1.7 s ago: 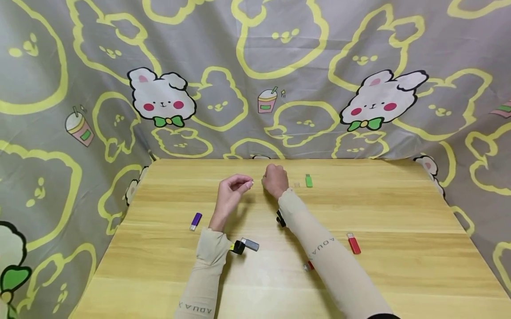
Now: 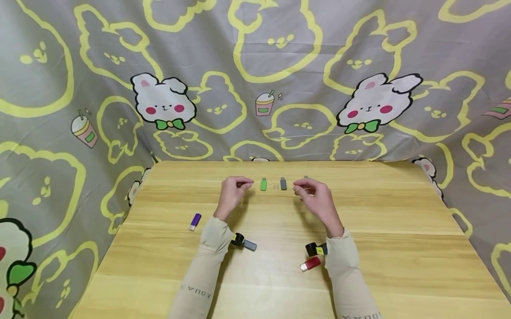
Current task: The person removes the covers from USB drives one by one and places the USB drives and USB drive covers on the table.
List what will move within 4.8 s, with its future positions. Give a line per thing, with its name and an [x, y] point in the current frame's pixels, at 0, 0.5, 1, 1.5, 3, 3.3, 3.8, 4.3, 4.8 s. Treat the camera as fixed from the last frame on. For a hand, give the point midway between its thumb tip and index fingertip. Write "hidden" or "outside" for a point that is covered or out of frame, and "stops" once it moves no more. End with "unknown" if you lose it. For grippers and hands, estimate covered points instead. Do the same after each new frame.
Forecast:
red USB drive: hidden hidden hidden hidden [347, 237] [342, 225] [319, 205] [298, 193] [283, 191]
clear USB cover: hidden hidden hidden hidden [343, 236] [338, 223] [314, 203] [294, 190] [278, 189]
left hand: [253, 184] [257, 183] [257, 183] [257, 181] [237, 182] [238, 183] [241, 184] [249, 186] [262, 189]
right hand: [295, 187] [305, 187] [309, 187] [306, 187] [346, 241] [342, 230] [318, 206] [297, 196] [283, 192]

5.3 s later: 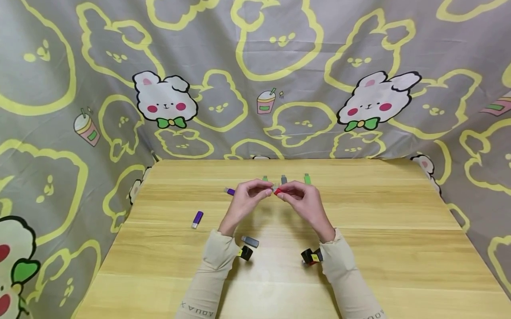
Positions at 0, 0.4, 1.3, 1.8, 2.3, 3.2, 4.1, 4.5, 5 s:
red USB drive: [279, 191] [276, 193] [282, 194] [295, 189] [293, 189] [325, 182] stops
clear USB cover: [274, 189] [272, 191] [258, 184] [248, 182] [246, 181] [251, 185] [268, 187] [291, 180] [313, 179]
left hand: [273, 189] [272, 191] [259, 185] [248, 181] [245, 180] [251, 184] [270, 187] [293, 178] [316, 178]
right hand: [280, 193] [276, 195] [283, 197] [295, 191] [292, 191] [326, 177] [331, 178] [340, 181] [345, 184]

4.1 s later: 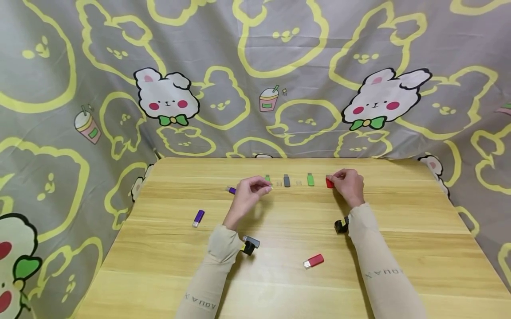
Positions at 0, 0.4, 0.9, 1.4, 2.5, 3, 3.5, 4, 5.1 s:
red USB drive: [315, 261] [315, 261] [315, 261] [315, 261] [315, 261] [315, 261] [315, 261] [314, 261] [307, 226]
clear USB cover: [270, 187] [293, 180] [316, 179] [323, 183] stops
clear USB cover: [307, 264] [307, 264] [307, 264] [307, 264] [307, 264] [307, 264] [307, 264] [307, 264] [299, 226]
left hand: [272, 187] [296, 178] [319, 178] [325, 182] [313, 174] [278, 176] [257, 174] [256, 174] [260, 180]
right hand: [335, 178] [345, 181] [349, 185] [347, 188] [342, 186] [331, 185] [315, 214] [310, 260] [303, 232]

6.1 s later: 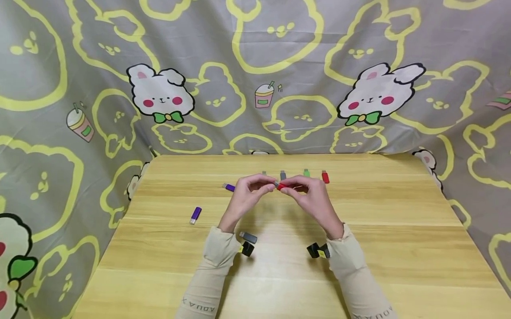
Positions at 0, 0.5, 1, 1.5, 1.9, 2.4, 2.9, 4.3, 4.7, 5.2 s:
red USB drive: [283, 186] [280, 188] [279, 190] [279, 190] [279, 190] [278, 191] [280, 191] [291, 191] [296, 185] [329, 181]
clear USB cover: [276, 184] [276, 186] [275, 188] [274, 187] [275, 188] [273, 188] [275, 188] [263, 181] [262, 179] [258, 178]
left hand: [275, 184] [276, 186] [276, 187] [276, 187] [275, 187] [274, 187] [276, 188] [263, 179] [262, 178] [258, 178]
right hand: [281, 188] [279, 189] [279, 191] [279, 191] [278, 192] [278, 192] [280, 194] [292, 194] [297, 186] [329, 177]

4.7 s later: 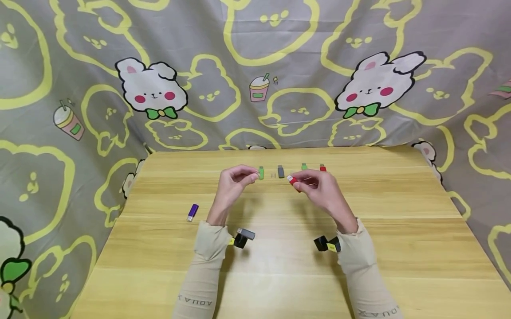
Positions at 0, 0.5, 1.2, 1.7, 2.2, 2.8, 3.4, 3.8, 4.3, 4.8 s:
red USB drive: [293, 181] [326, 177] [330, 189] stops
clear USB cover: [258, 175] [254, 174] [252, 175] [256, 177] [278, 186] [310, 185] [320, 190] stops
left hand: [258, 175] [253, 174] [252, 175] [256, 177] [279, 186] [313, 186] [323, 190] [323, 189] [302, 178] [256, 165]
right hand: [294, 182] [326, 172] [332, 186] [332, 188] [333, 186] [338, 176] [342, 176] [340, 177] [336, 177] [323, 175]

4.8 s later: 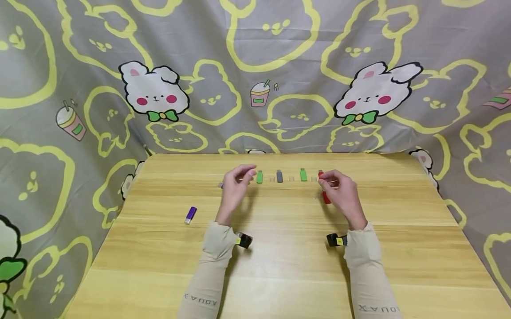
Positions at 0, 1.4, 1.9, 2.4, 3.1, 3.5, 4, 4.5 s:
gray USB drive: hidden [240, 236] [252, 225] [274, 196] [278, 185] [280, 186] [278, 187] [286, 188]
clear USB cover: hidden [236, 234] [248, 224] [271, 194] [274, 183] [276, 184] [275, 185] hidden
left hand: [256, 169] [207, 162] [219, 165] [240, 169] [274, 182] stops
right hand: [322, 179] [240, 236] [252, 227] [275, 198] [280, 188] [281, 189] [279, 190] [288, 190]

